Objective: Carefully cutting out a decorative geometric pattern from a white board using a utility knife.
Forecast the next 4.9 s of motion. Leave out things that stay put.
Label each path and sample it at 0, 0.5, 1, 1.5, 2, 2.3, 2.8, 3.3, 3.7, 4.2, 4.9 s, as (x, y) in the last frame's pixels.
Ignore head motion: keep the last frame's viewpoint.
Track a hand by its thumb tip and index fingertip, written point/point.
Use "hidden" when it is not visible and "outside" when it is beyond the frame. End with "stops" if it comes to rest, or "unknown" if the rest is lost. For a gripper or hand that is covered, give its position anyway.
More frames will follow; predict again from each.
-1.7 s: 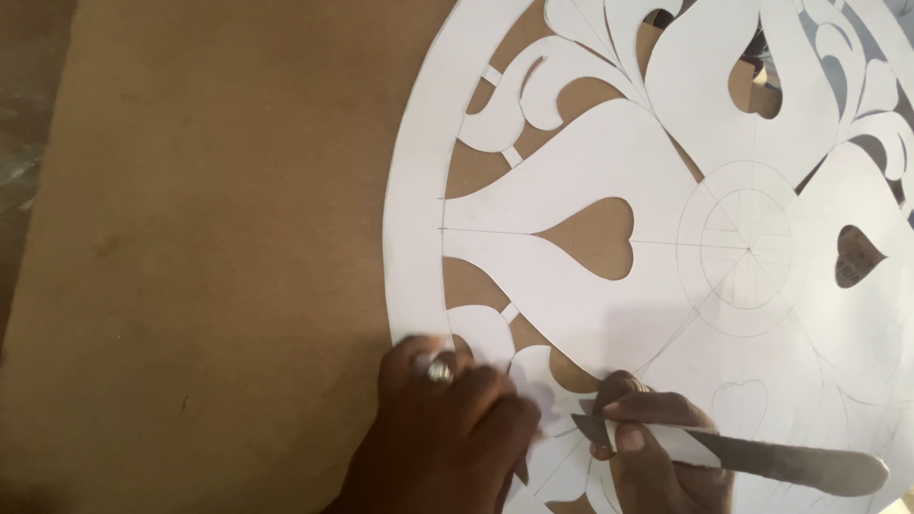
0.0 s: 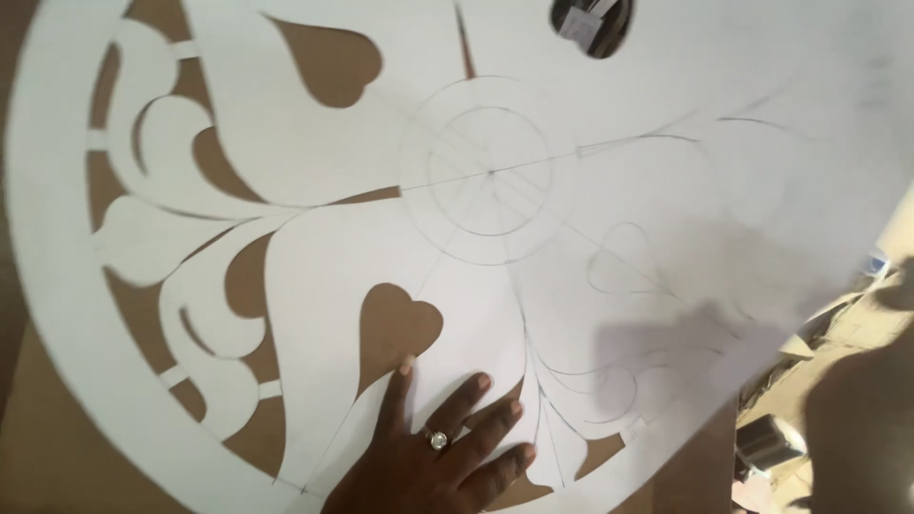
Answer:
round white board with cut-out pattern: (491, 173) (454, 162) stops
metal utility knife with white-wrapped grip: hidden (662, 446) (648, 430) (644, 421) (638, 383) (628, 373) (627, 375) (626, 384) (628, 391) (627, 404) (631, 361)
left hand: (506, 513)/(523, 452) (511, 500)/(505, 412) (501, 489)/(502, 410) (496, 484)/(498, 405) (497, 472)/(500, 395) (494, 469)/(497, 396) (496, 468)/(497, 396) (496, 467)/(497, 394) (497, 463)/(498, 388) (497, 458)/(498, 383) (493, 465)/(498, 389)

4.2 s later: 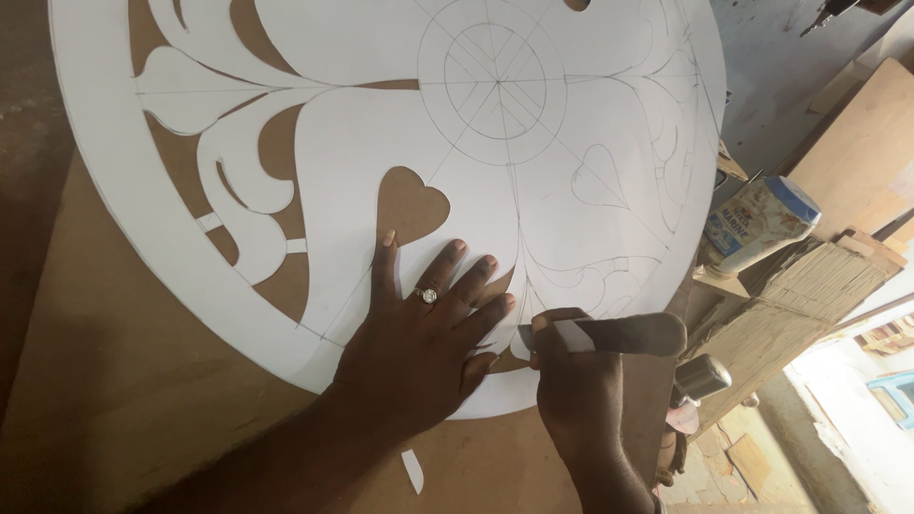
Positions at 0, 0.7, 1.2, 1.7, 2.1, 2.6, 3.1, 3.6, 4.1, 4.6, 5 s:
metal utility knife with white-wrapped grip: (601, 334) (611, 299) (602, 283) (600, 289) (603, 295) (602, 309) (601, 320) (597, 334) stops
right hand: (541, 324)/(535, 334) (549, 288)/(544, 292) (542, 281)/(540, 289) (542, 287)/(537, 296) (543, 293)/(541, 304) (543, 303)/(537, 311) (542, 314)/(536, 318) (532, 327)/(528, 334) (538, 321)/(529, 328) stops

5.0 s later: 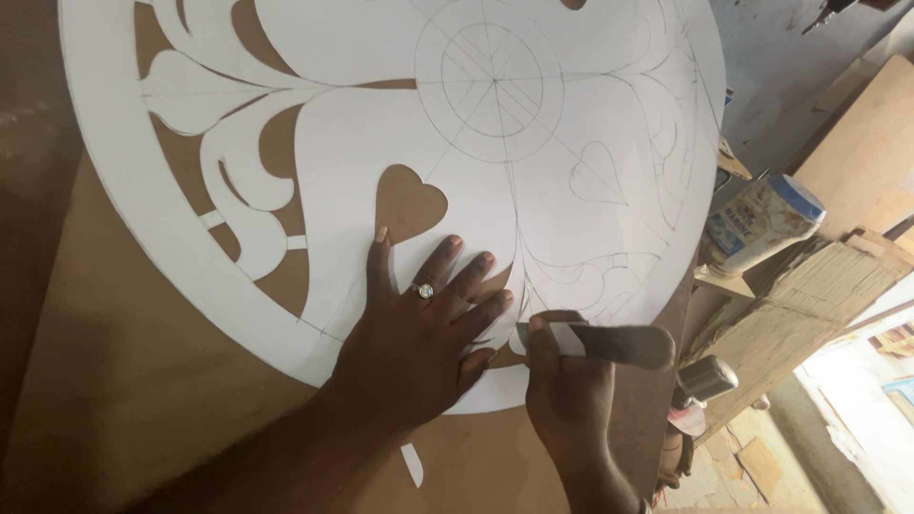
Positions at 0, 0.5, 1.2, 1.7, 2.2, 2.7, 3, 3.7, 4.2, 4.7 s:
round white board with cut-out pattern: (496, 80) (496, 80) (496, 80) (496, 80) (496, 80) (496, 80) (496, 80) (569, 131) (580, 136) (580, 136)
metal utility knife with white-wrapped grip: (596, 341) (594, 355) (600, 379) (614, 377) (610, 377) (613, 381) (617, 400) (520, 438) (607, 380) (593, 355)
left hand: (487, 359)/(500, 295) (488, 354)/(498, 295) (488, 354)/(505, 306) (486, 354)/(498, 321) (491, 357)/(504, 330) (498, 363)/(484, 337) (497, 372)/(499, 322) (454, 334)/(474, 286) (466, 346)/(488, 289) (457, 343)/(485, 285)
right hand: (538, 324)/(533, 330) (538, 328)/(532, 332) (544, 344)/(540, 337) (564, 344)/(557, 336) (559, 344)/(555, 335) (562, 346)/(560, 338) (575, 351)/(575, 337) (498, 420)/(501, 388) (552, 340)/(543, 324) (531, 320)/(523, 321)

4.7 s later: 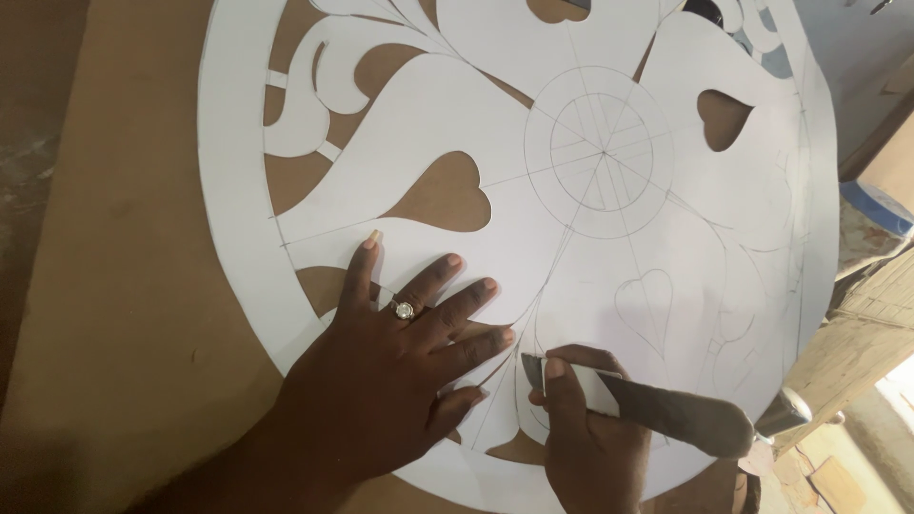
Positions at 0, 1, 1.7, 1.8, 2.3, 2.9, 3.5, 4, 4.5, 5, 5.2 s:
metal utility knife with white-wrapped grip: (636, 401) (636, 398) (626, 412) (626, 411) (624, 402) (624, 404) (631, 409) (635, 431) (630, 442) (649, 409) (638, 391)
left hand: (473, 400)/(500, 332) (470, 386)/(490, 325) (470, 380)/(490, 328) (470, 379)/(489, 327) (471, 380)/(489, 324) (466, 376)/(485, 323) (468, 380)/(484, 330) (467, 380)/(484, 328) stops
right hand: (559, 362)/(550, 363) (552, 348)/(550, 360) (555, 356)/(557, 374) (557, 353)/(558, 374) (555, 351)/(554, 375) (549, 351)/(546, 380) (545, 372)/(548, 386) (554, 397)/(556, 402) (556, 420)/(557, 413) (556, 373)/(560, 387) (546, 351)/(550, 365)

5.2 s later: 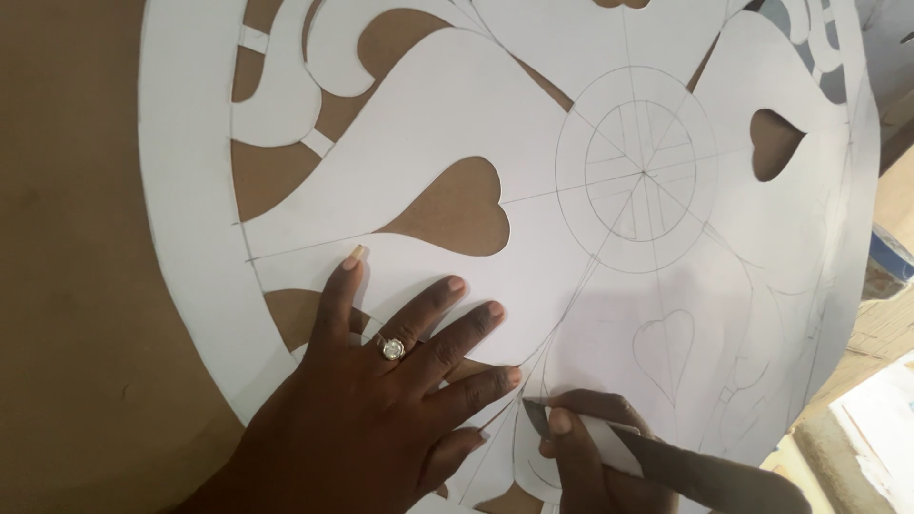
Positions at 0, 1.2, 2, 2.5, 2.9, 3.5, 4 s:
metal utility knife with white-wrapped grip: (660, 461) (656, 451) (650, 472) (649, 484) (619, 479) (556, 470) (552, 460)
left hand: (483, 445)/(507, 376) (486, 431)/(503, 372) (483, 429)/(499, 370) (483, 429)/(504, 365) (485, 431)/(504, 375) (512, 432)/(492, 423) (517, 430)/(506, 415)
right hand: (560, 400)/(558, 412) (549, 396)/(551, 408) (553, 415)/(549, 418) (560, 447)/(569, 445) (555, 448)/(560, 442) (565, 462)/(568, 451) (592, 454)/(579, 444)

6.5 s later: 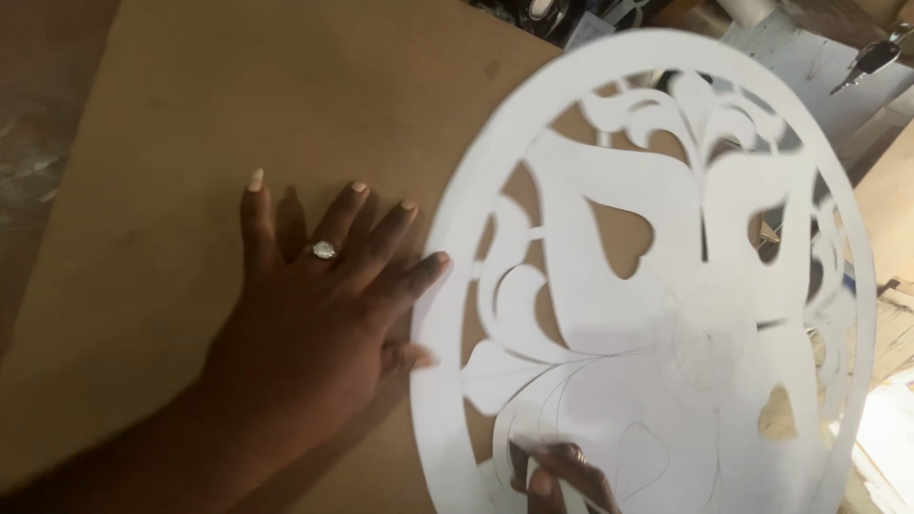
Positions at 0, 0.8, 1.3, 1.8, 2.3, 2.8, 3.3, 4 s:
round white board with cut-out pattern: (700, 343) (729, 327) stops
metal utility knife with white-wrapped grip: hidden (666, 460) (654, 446) (648, 447) (652, 447) (648, 450) (643, 457) (640, 468)
left hand: (430, 383)/(446, 271) (473, 491)/(470, 362) (472, 488)/(470, 359) (471, 489)/(467, 361) (471, 490)/(471, 360) (463, 482)/(469, 359) (466, 477)/(469, 356) (470, 478)/(471, 355)

